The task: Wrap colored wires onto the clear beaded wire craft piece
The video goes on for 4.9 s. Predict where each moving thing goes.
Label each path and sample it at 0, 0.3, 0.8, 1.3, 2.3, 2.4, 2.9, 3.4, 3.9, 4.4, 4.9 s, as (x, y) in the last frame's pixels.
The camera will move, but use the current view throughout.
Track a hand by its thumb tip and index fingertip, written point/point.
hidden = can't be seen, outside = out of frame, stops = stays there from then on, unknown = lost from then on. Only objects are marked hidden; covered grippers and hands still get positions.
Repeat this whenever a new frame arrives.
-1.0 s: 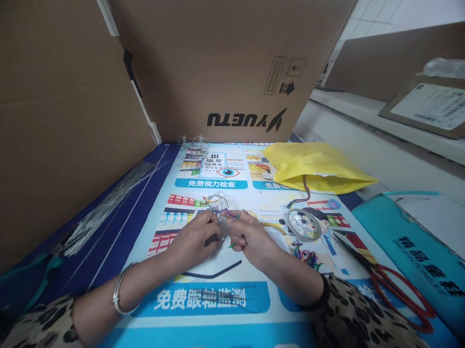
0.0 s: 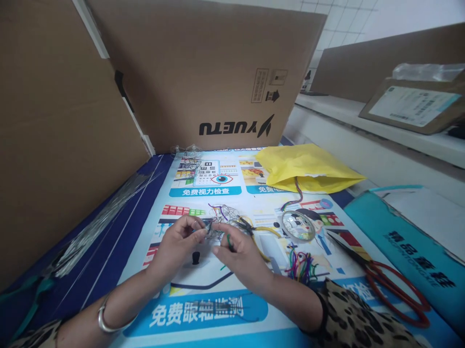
green wire: (229, 243) (226, 250) (225, 252) (239, 238) (235, 239) (234, 237) (241, 235) (237, 244) (237, 248) (237, 250) (241, 250)
left hand: (207, 230)/(198, 232) (207, 229)/(197, 232) (207, 231)/(198, 233) (207, 229)/(197, 232) (202, 227)/(198, 230) (201, 226)/(198, 228) (199, 223)/(198, 223) (197, 222)/(199, 216) (197, 225)/(200, 213) (198, 228)/(202, 220) (196, 234)/(209, 232)
right hand: (213, 248)/(211, 227) (213, 256)/(209, 226) (213, 256)/(209, 229) (228, 226)/(226, 232) (224, 241)/(223, 240) (224, 240)/(225, 243) (228, 230)/(233, 239) (232, 231)/(236, 245) (233, 231)/(233, 243) (236, 225)/(230, 236) (240, 221)/(237, 233)

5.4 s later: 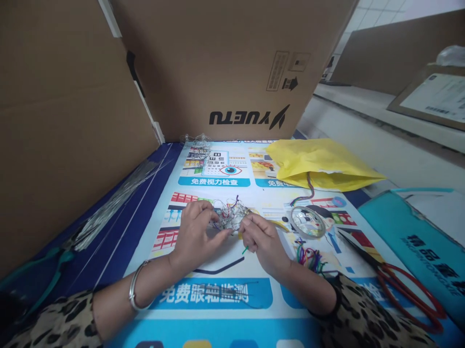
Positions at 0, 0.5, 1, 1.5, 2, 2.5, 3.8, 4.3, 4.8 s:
left hand: (227, 227)/(219, 222) (216, 224)/(217, 224) (211, 222)/(213, 223) (211, 223)/(212, 227) (211, 221)/(212, 228) (208, 219)/(210, 229) (218, 240)/(212, 225) (215, 237)/(210, 223) (209, 233)/(208, 223)
right hand: (244, 219)/(243, 231) (243, 219)/(246, 233) (244, 219)/(247, 233) (242, 220)/(246, 234) (240, 224)/(243, 237) (240, 229)/(242, 241) (237, 228)/(238, 239) (237, 229)/(238, 239) (239, 225)/(240, 235)

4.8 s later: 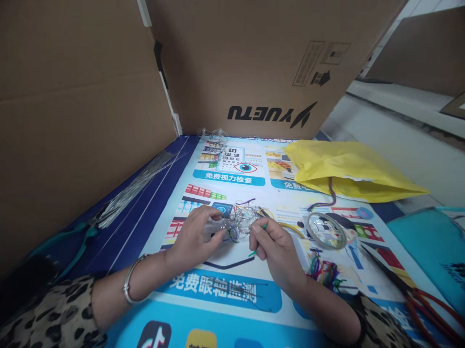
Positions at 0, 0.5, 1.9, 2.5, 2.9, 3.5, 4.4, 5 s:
left hand: (221, 228)/(222, 218) (220, 225)/(220, 220) (216, 220)/(223, 222) (223, 228)/(234, 225) (221, 227)/(232, 226) (222, 226)/(229, 227) (218, 223)/(220, 217) (219, 216)/(219, 213)

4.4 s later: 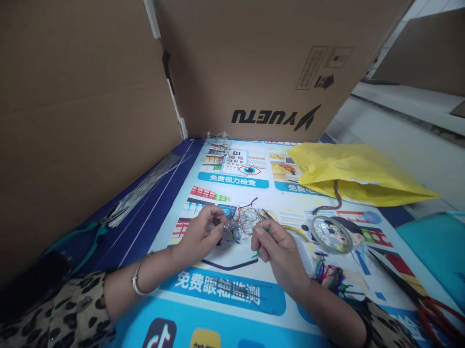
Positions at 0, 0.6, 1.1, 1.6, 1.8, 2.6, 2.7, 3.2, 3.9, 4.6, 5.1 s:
left hand: (222, 225)/(224, 218) (223, 218)/(223, 215) (226, 217)/(224, 215) (226, 217)/(224, 217) (227, 216)/(224, 217) (227, 223)/(224, 222) (227, 225)/(224, 221) (228, 236)/(237, 234) (235, 230)/(235, 232) (230, 228)/(233, 230) (227, 231)/(236, 229)
right hand: (257, 226)/(257, 236) (254, 225)/(255, 229) (252, 227)/(255, 227) (252, 227)/(256, 228) (252, 228)/(256, 228) (254, 228)/(257, 228) (254, 228)/(257, 228) (254, 228)/(255, 230) (249, 236)/(248, 234) (253, 230)/(252, 241) (257, 227)/(252, 236)

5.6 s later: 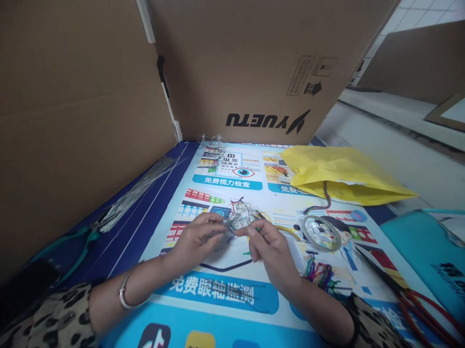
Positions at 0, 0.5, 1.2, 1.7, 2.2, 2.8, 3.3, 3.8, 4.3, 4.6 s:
left hand: (219, 234)/(229, 232) (219, 229)/(227, 229) (217, 229)/(219, 230) (215, 224)/(217, 222) (216, 222)/(214, 220) (213, 218)/(215, 217) (213, 217)/(212, 217) (214, 215)/(212, 215) (219, 218)/(210, 213) (215, 222)/(211, 218)

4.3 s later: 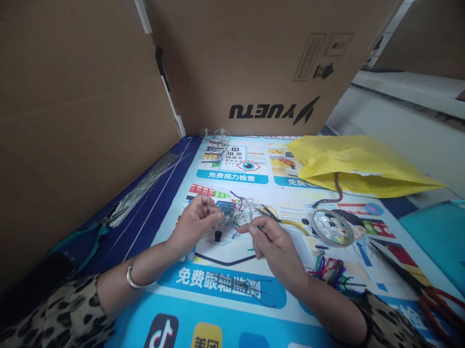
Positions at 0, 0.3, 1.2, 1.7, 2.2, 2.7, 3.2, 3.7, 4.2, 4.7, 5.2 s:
clear beaded wire craft piece: (239, 215) (240, 214) (243, 211) (245, 213) (244, 213) (243, 213) (247, 209) (247, 209) (251, 207) stops
green wire: (256, 238) (257, 239) (257, 236) (260, 236) (261, 235) (260, 233) (264, 227) stops
left hand: (223, 213)/(214, 208) (219, 217)/(215, 213) (231, 246)/(244, 242) (226, 231)/(237, 227) (224, 219)/(226, 220) (226, 214)/(227, 216) (221, 212)/(229, 214) (227, 214)/(230, 218) (243, 230)/(246, 231) (237, 225)/(242, 226) (235, 221)/(238, 222)
right hand: (251, 225)/(252, 233) (250, 226)/(251, 233) (243, 232)/(250, 238) (247, 230)/(255, 234) (249, 226)/(257, 231) (249, 224)/(257, 230) (255, 219)/(261, 224) (255, 218)/(261, 223) (256, 219)/(259, 226) (256, 220)/(259, 225) (252, 223)/(253, 225)

